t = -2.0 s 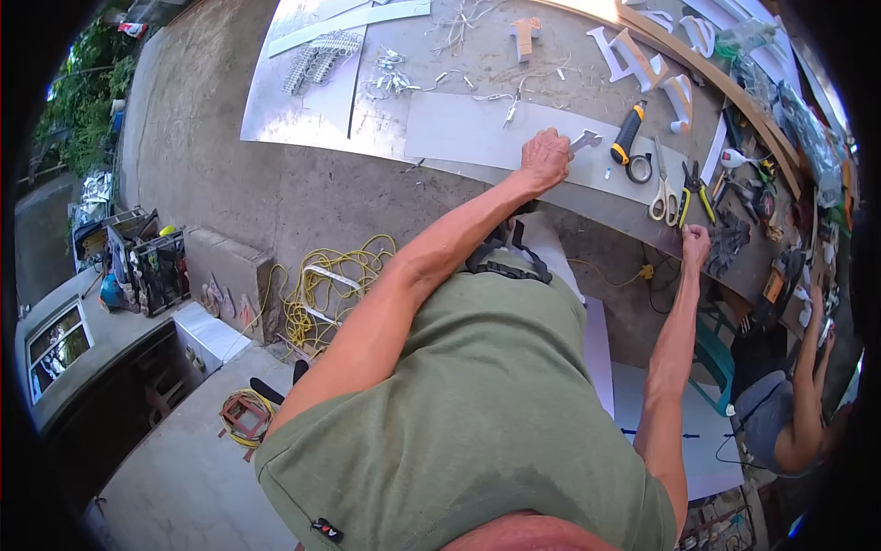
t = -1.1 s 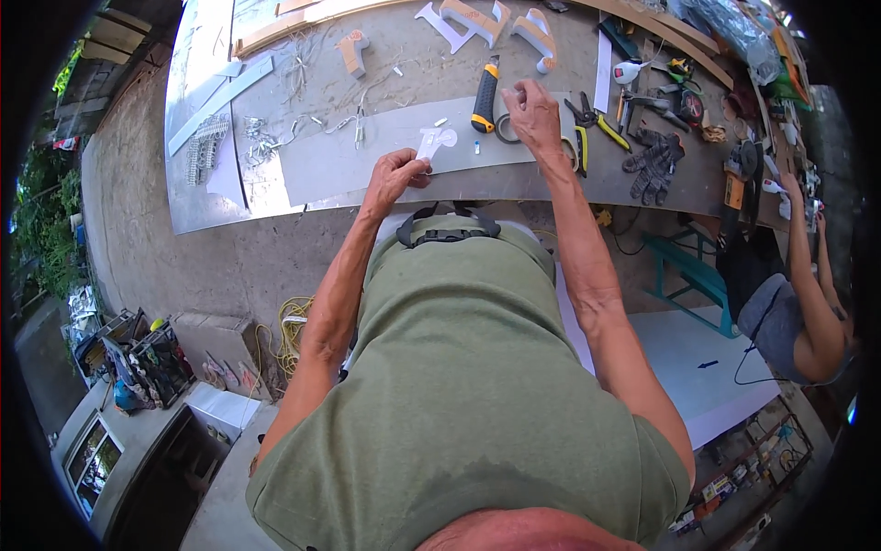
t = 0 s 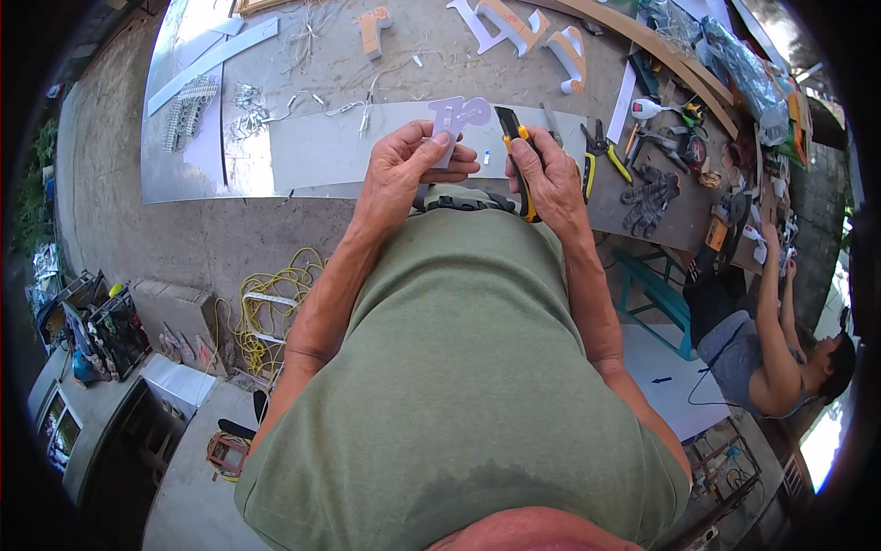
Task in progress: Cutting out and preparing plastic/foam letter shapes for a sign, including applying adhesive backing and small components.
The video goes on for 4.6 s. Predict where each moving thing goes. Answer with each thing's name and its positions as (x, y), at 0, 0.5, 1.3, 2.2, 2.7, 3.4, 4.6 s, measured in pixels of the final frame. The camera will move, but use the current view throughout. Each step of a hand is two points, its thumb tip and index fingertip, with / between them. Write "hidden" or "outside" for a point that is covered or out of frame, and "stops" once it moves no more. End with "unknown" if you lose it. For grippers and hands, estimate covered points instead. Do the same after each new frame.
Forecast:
flat white letter r cutout: (452, 121) (450, 157) (420, 182) (423, 172) (438, 211) (444, 209) (445, 213)
yellow and black utility knife: (522, 163) (509, 204) (480, 216) (495, 205) (489, 200) (480, 211) (489, 213)
left hand: (447, 141)/(457, 129) (451, 168)/(450, 168) (420, 213)/(429, 166) (425, 199)/(436, 159) (428, 233)/(450, 207) (430, 231)/(439, 216) (425, 233)/(445, 216)
right hand: (513, 139)/(508, 144) (508, 188)/(503, 185) (470, 205)/(473, 213) (476, 200)/(487, 204) (440, 216)/(473, 199) (456, 217)/(472, 196) (457, 220)/(476, 208)

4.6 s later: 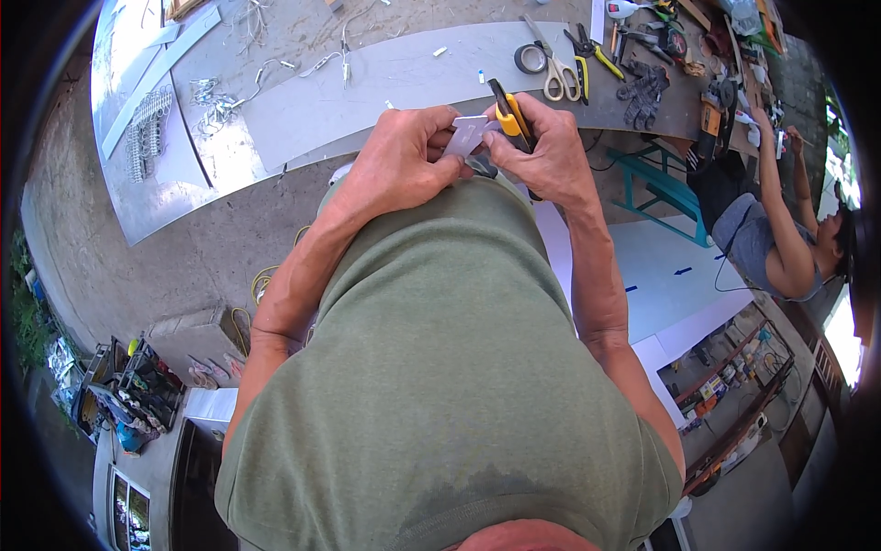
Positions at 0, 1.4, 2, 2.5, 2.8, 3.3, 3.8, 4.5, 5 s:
flat white letter r cutout: (468, 134) (468, 125) (477, 120) (455, 97) (444, 77) (438, 73) (442, 67) (445, 85) (443, 107)
yellow and black utility knife: (513, 124) (534, 146) (534, 140) (506, 145) (497, 148) (488, 99) (475, 87) (483, 108) (470, 146)
left hand: (453, 158)/(467, 137) (457, 140)/(465, 136) (470, 132)/(473, 128) (449, 91)/(447, 81) (446, 82)/(461, 57) (430, 85)/(435, 63) (425, 86)/(433, 67) (424, 91)/(438, 76) (422, 105)/(440, 97)
right hand: (484, 137)/(497, 123) (500, 141)/(491, 125) (498, 124)/(497, 118) (500, 123)/(494, 118) (488, 125)/(485, 123) (481, 101)/(486, 86) (471, 93)/(475, 77) (473, 108)/(484, 96) (465, 136)/(460, 131)

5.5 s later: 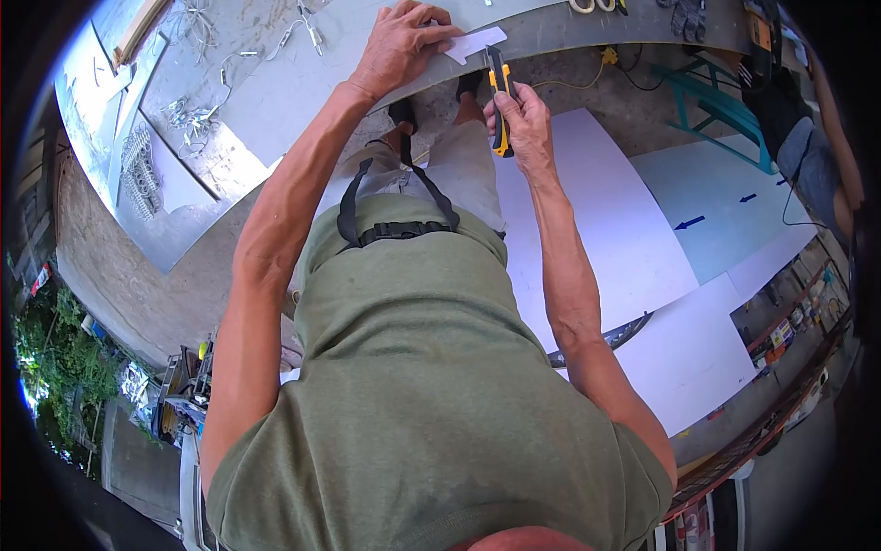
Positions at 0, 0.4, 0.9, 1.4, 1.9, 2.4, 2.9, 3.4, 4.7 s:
flat white letter r cutout: (469, 44) (480, 49) stops
yellow and black utility knife: (502, 101) (503, 99) (506, 98) (505, 96) (518, 95) (505, 94) (504, 92) (505, 93) (509, 84)
left hand: (445, 45)/(466, 33) (452, 53)/(471, 41) (459, 58)/(469, 46) stops
right hand: (498, 93)/(492, 92) (499, 90)/(495, 89) (501, 90)/(497, 91) (501, 92)/(498, 93) (514, 88)/(509, 87) (503, 94)/(499, 97) (501, 95)/(500, 98) (503, 95)/(504, 92) (507, 89)/(510, 81)

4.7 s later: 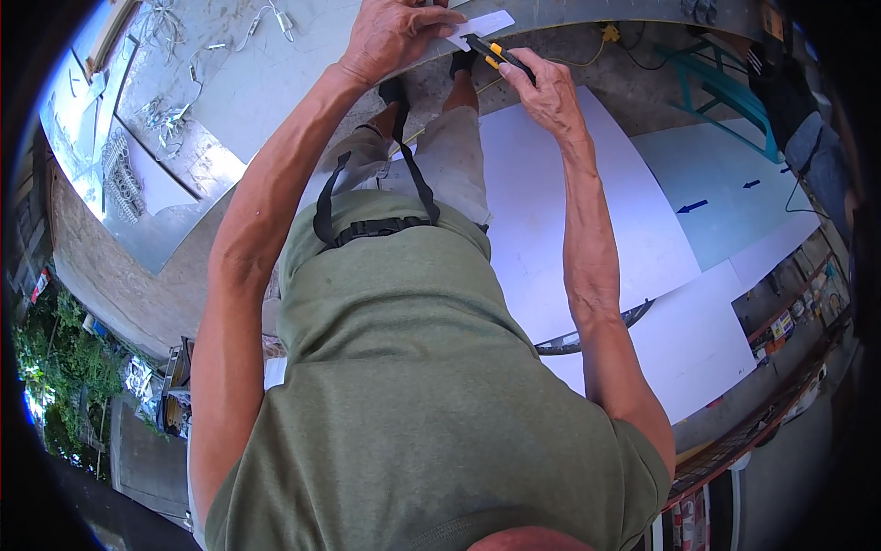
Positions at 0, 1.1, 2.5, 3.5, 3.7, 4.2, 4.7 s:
yellow and black utility knife: (505, 61) (503, 65) (538, 88) (533, 46) stops
left hand: (448, 33)/(459, 21) (451, 32)/(461, 25) (457, 49)/(476, 33) (455, 57)/(480, 36) stops
right hand: (502, 66)/(505, 57) (504, 71)/(506, 63) (537, 74)/(528, 75) (520, 37)/(530, 51) (519, 39)/(529, 54) stops

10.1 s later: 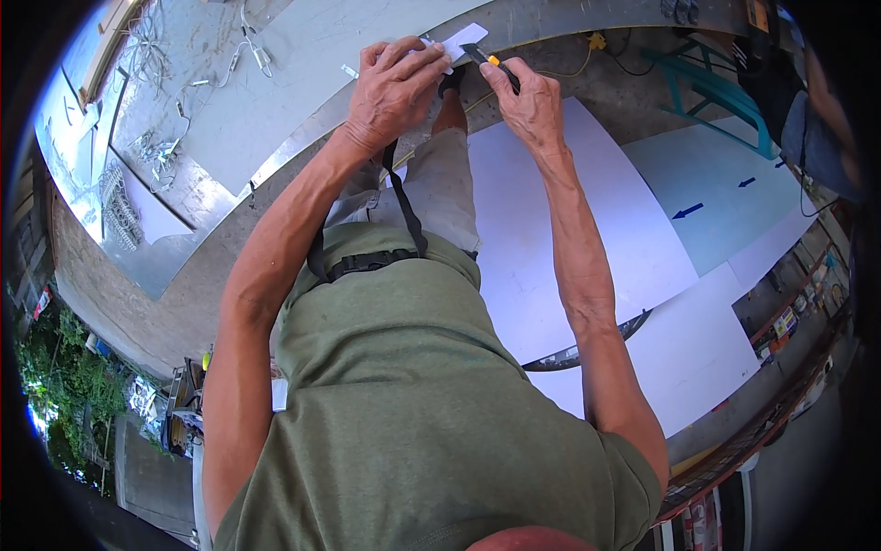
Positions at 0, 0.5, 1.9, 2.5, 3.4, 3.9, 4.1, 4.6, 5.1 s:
yellow and black utility knife: (502, 72) (508, 70) (494, 79) stops
left hand: (431, 80)/(449, 59) (426, 77)/(439, 49) (426, 68)/(428, 44) stops
right hand: (484, 65)/(502, 78) (488, 64)/(503, 75) (475, 74)/(496, 89) (471, 76)/(492, 89) stops

